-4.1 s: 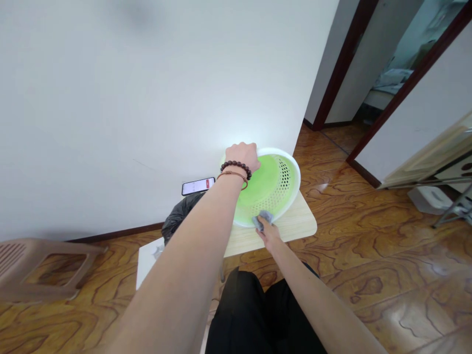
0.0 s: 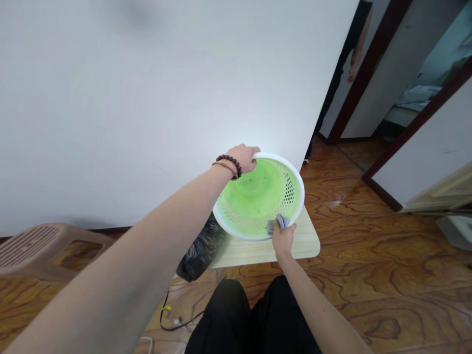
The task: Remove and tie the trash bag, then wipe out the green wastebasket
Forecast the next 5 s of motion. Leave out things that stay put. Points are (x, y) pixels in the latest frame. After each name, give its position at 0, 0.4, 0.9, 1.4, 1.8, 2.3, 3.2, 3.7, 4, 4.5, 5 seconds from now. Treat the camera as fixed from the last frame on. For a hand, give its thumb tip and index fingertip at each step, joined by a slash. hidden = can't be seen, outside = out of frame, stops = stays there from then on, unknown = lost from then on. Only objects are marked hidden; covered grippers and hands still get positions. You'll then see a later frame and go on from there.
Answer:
small gray cloth: (278, 224) (258, 233) (283, 220) (268, 235) (264, 204) (253, 209) (250, 210) (251, 209) (253, 210) (250, 210) (256, 223)
right hand: (278, 220)/(287, 222) (258, 227)/(268, 231) (279, 218)/(288, 217) (262, 230)/(266, 240) (274, 205)/(269, 201) (259, 211)/(257, 209) (250, 210)/(252, 209) (254, 211)/(254, 207) (250, 209)/(255, 209) (254, 212)/(252, 208) (259, 224)/(251, 219)

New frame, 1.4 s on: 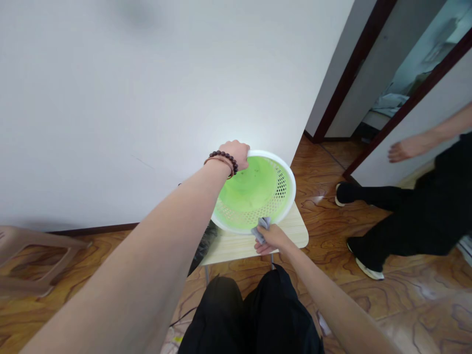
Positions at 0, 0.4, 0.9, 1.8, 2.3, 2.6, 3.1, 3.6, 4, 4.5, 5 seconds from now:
small gray cloth: (261, 229) (257, 198) (245, 205) (242, 206) (242, 204) (245, 205) (242, 205) (249, 217) (241, 210) (248, 212) (238, 220)
left hand: (246, 161)/(245, 156) (247, 160)/(253, 142) (247, 160)/(248, 154) stops
right hand: (255, 224)/(258, 234) (266, 200)/(261, 196) (250, 206)/(249, 205) (242, 205)/(243, 204) (245, 206)/(245, 202) (241, 204)/(246, 204) (246, 207)/(243, 203) (252, 219)/(244, 213) (243, 215)/(238, 209) (256, 219)/(245, 210) (241, 226)/(237, 215)

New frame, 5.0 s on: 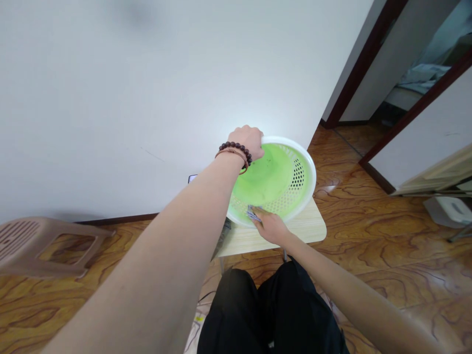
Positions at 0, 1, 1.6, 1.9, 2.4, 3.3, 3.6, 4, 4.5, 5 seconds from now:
small gray cloth: (252, 213) (251, 210) (264, 198) (247, 201) (249, 224) (273, 228) (275, 215) (260, 193) (251, 202) (251, 211)
left hand: (260, 150)/(258, 144) (259, 150)/(257, 145) (259, 150)/(257, 145) (260, 150)/(257, 145) (259, 150)/(257, 145) (258, 153)/(269, 125) (266, 152)/(273, 142) (258, 153)/(262, 148) stops
right hand: (255, 220)/(250, 208) (245, 230)/(250, 206) (268, 205)/(261, 197) (243, 204)/(246, 196) (251, 231)/(245, 217) (275, 232)/(270, 219) (275, 216)/(272, 212) (268, 195)/(263, 190) (247, 207)/(250, 198) (253, 232)/(251, 210)

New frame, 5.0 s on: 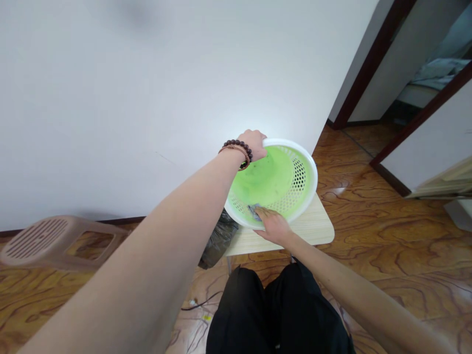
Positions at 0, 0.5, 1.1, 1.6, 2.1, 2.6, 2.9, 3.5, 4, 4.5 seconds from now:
small gray cloth: (254, 211) (258, 224) (258, 200) (263, 223) (257, 193) (249, 209) (252, 218) (261, 199) (252, 201) (259, 210)
right hand: (256, 232)/(255, 210) (262, 230)/(259, 224) (262, 201)/(258, 199) (264, 228)/(257, 220) (256, 193)/(257, 194) (241, 219)/(248, 203) (249, 229)/(248, 213) (266, 201)/(260, 194) (254, 205)/(248, 199) (265, 212)/(259, 210)

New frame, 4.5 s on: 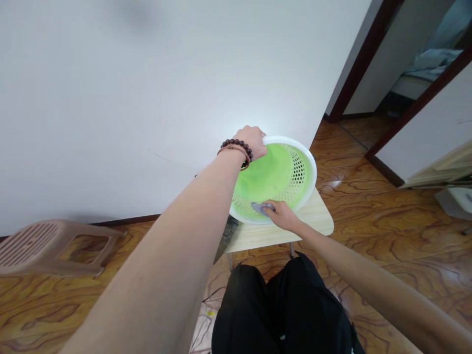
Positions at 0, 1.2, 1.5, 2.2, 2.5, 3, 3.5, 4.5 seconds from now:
small gray cloth: (261, 207) (262, 187) (249, 198) (252, 190) (248, 203) (252, 211) (255, 207) (263, 209)
right hand: (267, 209)/(261, 207) (269, 194)/(262, 187) (253, 203)/(246, 197) (259, 198)/(251, 189) (244, 208)/(245, 196) (253, 228)/(249, 210) (259, 207)/(255, 208) (268, 207)/(269, 210)

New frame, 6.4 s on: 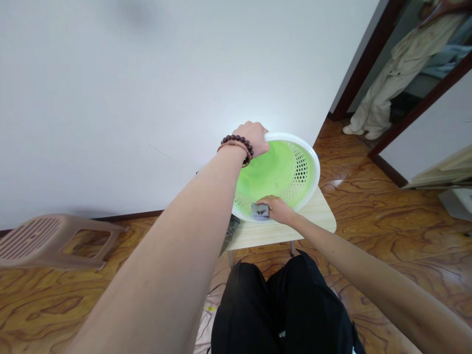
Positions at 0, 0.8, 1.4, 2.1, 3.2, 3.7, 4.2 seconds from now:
small gray cloth: (260, 210) (260, 213) (261, 185) (261, 222) (262, 189) (262, 212) (265, 207)
right hand: (268, 209)/(255, 206) (262, 221)/(262, 210) (267, 191)/(264, 186) (266, 229)/(253, 221) (271, 196)/(261, 191) (258, 228)/(254, 212) (270, 213)/(265, 205)

